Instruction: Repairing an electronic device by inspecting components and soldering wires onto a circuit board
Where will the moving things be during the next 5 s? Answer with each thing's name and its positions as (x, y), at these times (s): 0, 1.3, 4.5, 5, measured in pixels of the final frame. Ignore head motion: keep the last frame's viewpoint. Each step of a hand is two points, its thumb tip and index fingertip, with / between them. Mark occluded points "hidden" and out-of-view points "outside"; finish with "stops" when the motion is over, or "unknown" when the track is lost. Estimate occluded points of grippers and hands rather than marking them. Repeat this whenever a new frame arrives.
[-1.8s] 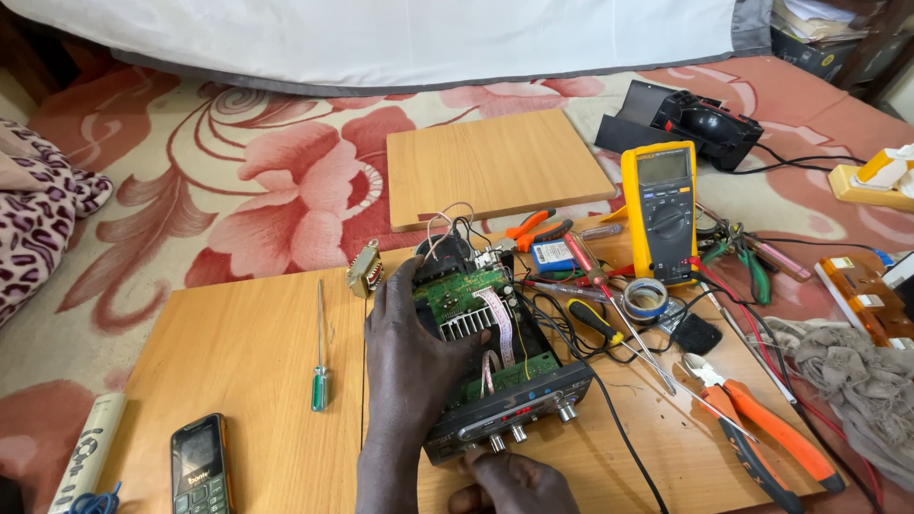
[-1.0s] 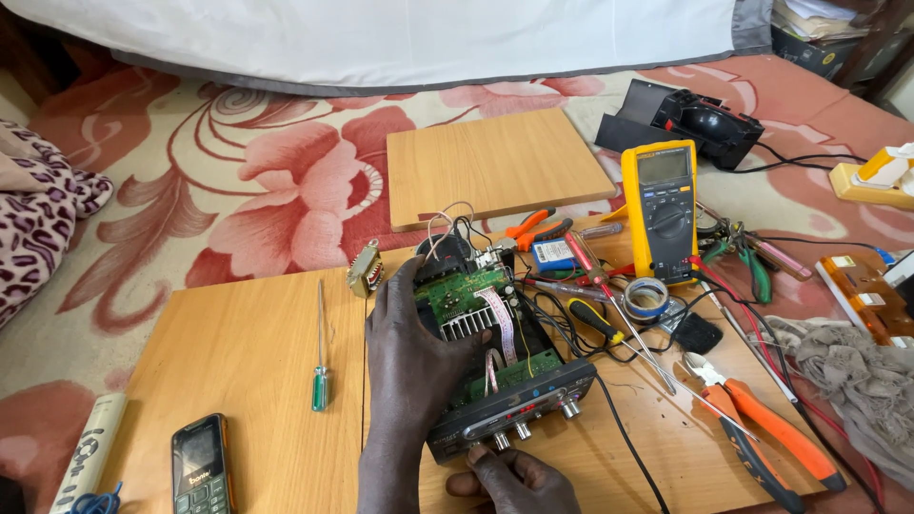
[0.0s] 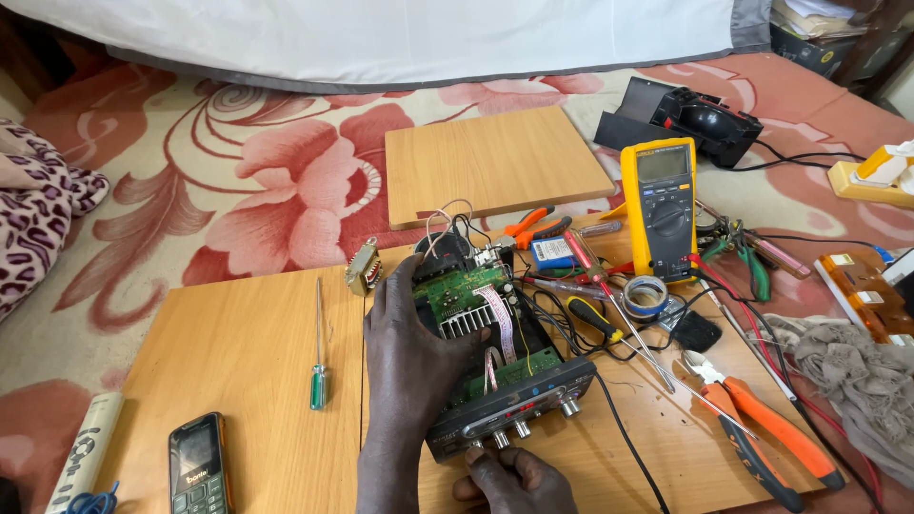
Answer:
right hand: (471, 448)/(470, 464) (471, 445)/(472, 475) (516, 433)/(513, 443) (555, 413)/(582, 422)

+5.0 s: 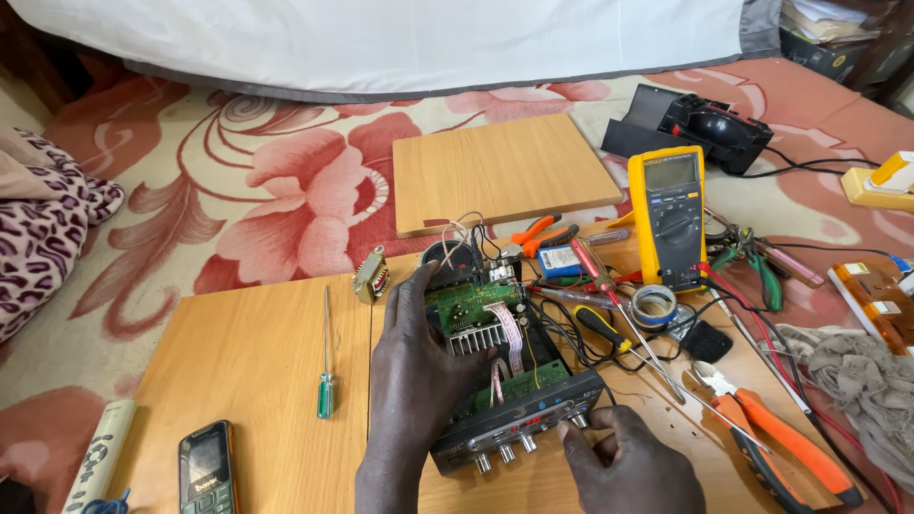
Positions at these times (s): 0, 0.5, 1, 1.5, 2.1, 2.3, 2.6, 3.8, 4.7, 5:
right hand: (561, 425)/(589, 434) (562, 418)/(585, 427) (568, 426)/(585, 432) (563, 428)/(587, 431) (563, 430)/(580, 436) (565, 427)/(588, 434) (567, 432)/(584, 434) (524, 433)/(525, 447) (544, 413)/(544, 414) (550, 409)/(552, 408)

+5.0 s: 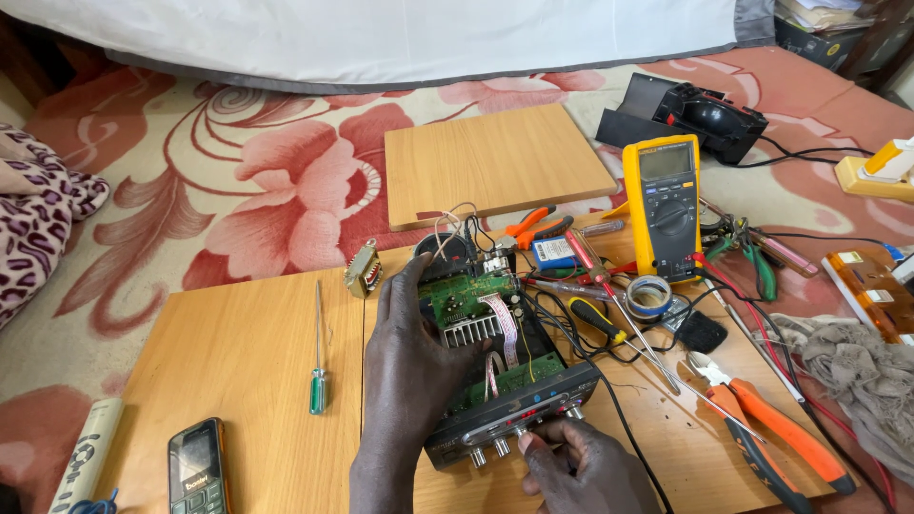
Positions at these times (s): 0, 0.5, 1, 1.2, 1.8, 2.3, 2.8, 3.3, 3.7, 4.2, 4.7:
right hand: (545, 402)/(547, 402) (571, 394)/(572, 386) (580, 388)/(581, 373) (583, 388)/(585, 369) (556, 425)/(575, 363) (564, 424)/(575, 363) (562, 417)/(575, 363) (555, 417)/(570, 368) (553, 417)/(568, 368) (579, 423)/(575, 370) (591, 409)/(572, 376)

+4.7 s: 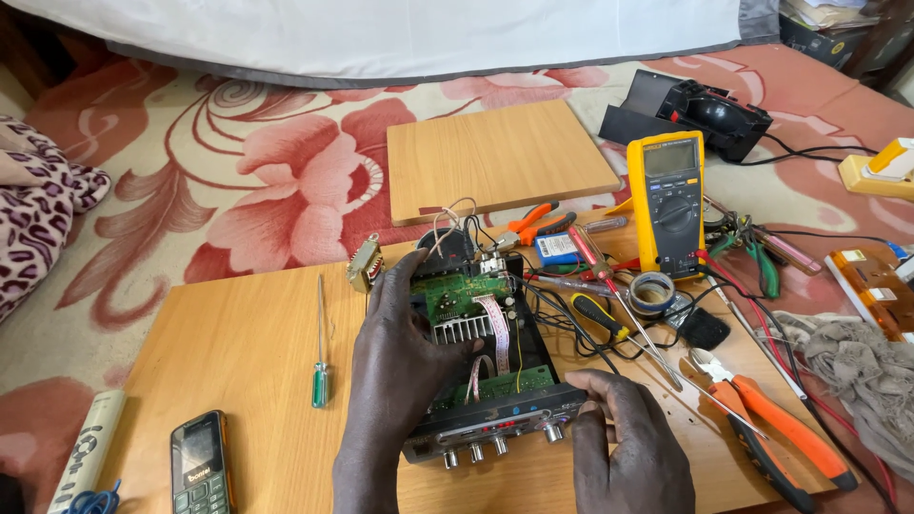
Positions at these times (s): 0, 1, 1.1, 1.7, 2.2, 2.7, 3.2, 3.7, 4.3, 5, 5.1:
green circuit board with heatsink: (463, 297) (457, 298) (459, 298) (457, 298) (464, 285) (457, 287) (456, 289) (456, 287) (484, 291) (488, 295) (489, 297)
left hand: (479, 350)/(429, 256) (475, 350)/(423, 253) (474, 350)/(421, 251) (476, 351)/(416, 245) (405, 283)/(424, 287) (441, 308)/(424, 292) (436, 307)/(426, 292) (433, 308)/(421, 291) (446, 303)/(453, 294) (455, 317)/(456, 303) (455, 319)/(456, 306)
right hand: (592, 404)/(573, 372) (531, 323)/(533, 334) (516, 320)/(519, 333) (509, 314)/(505, 312) (525, 311)/(514, 301) (541, 293)/(528, 293) (563, 279)/(557, 293) (543, 302)/(524, 306) (524, 302)/(533, 292) (546, 289)/(535, 289) (543, 290)/(531, 290)

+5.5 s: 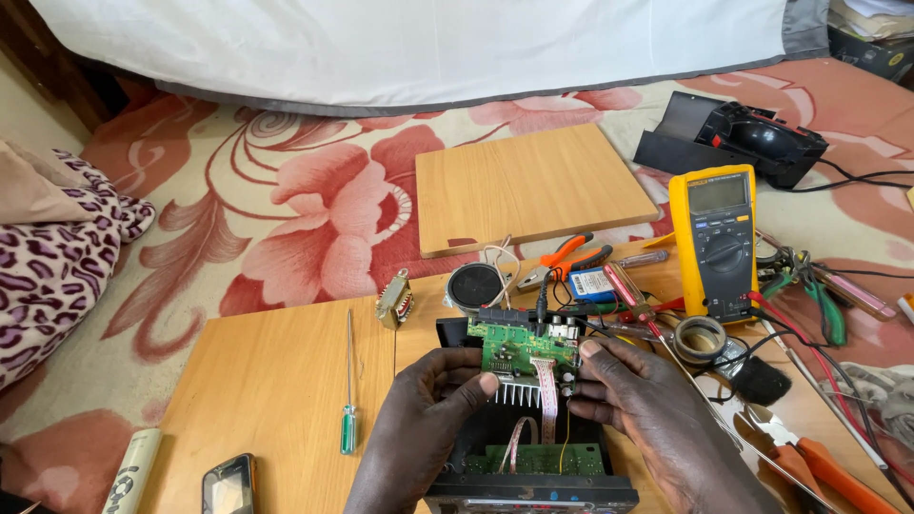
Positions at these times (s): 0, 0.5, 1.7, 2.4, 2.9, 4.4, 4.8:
left hand: (495, 379)/(492, 361) (496, 384)/(492, 362) (503, 385)/(491, 356) (505, 392)/(488, 358) (511, 390)/(497, 363) (486, 360)/(496, 375) (512, 396)/(504, 357)
right hand: (588, 347)/(576, 338) (595, 356)/(571, 345) (576, 364)/(571, 336) (576, 354)/(567, 338) (572, 350)/(566, 335) (569, 352)/(565, 340) (564, 354)/(558, 344)

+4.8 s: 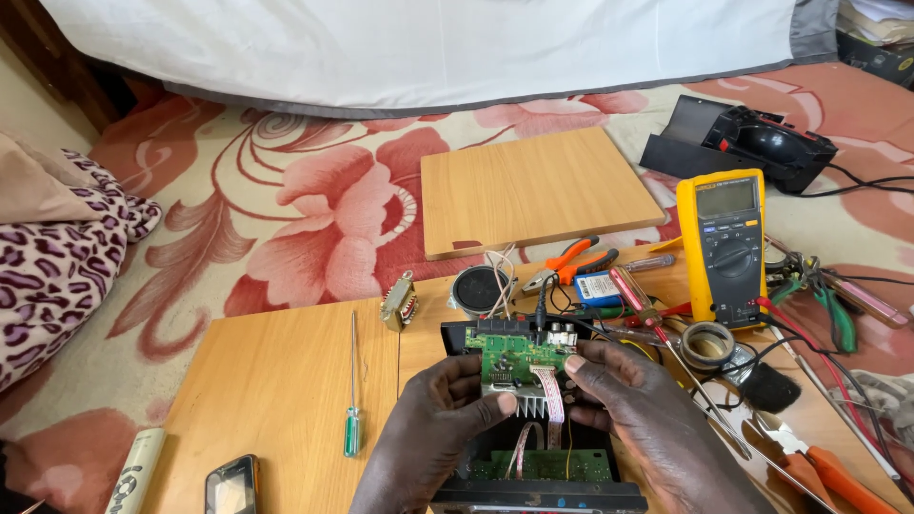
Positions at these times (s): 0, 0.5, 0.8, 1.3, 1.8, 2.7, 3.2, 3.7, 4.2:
green circuit board with heatsink: (521, 358) (519, 357) (518, 356) (518, 355) (511, 352) (494, 339) stops
black power cable: hidden hidden hidden hidden (718, 459) (718, 459) (632, 398) (659, 267) (636, 285)
left hand: (516, 402)/(508, 362) (512, 394)/(505, 356) (510, 391)/(505, 356) (506, 384)/(497, 350) (495, 377)/(487, 351) (479, 361)/(462, 336) (481, 364)/(461, 332) (479, 362)/(466, 338) (481, 360)/(469, 337)
right hand: (569, 359)/(562, 349) (571, 356)/(558, 347) (569, 353)/(557, 348) (570, 352)/(560, 349) (586, 355)/(584, 346) (609, 329)/(588, 328) (640, 452)/(654, 477) (722, 304)/(711, 298) (660, 337)/(681, 306)

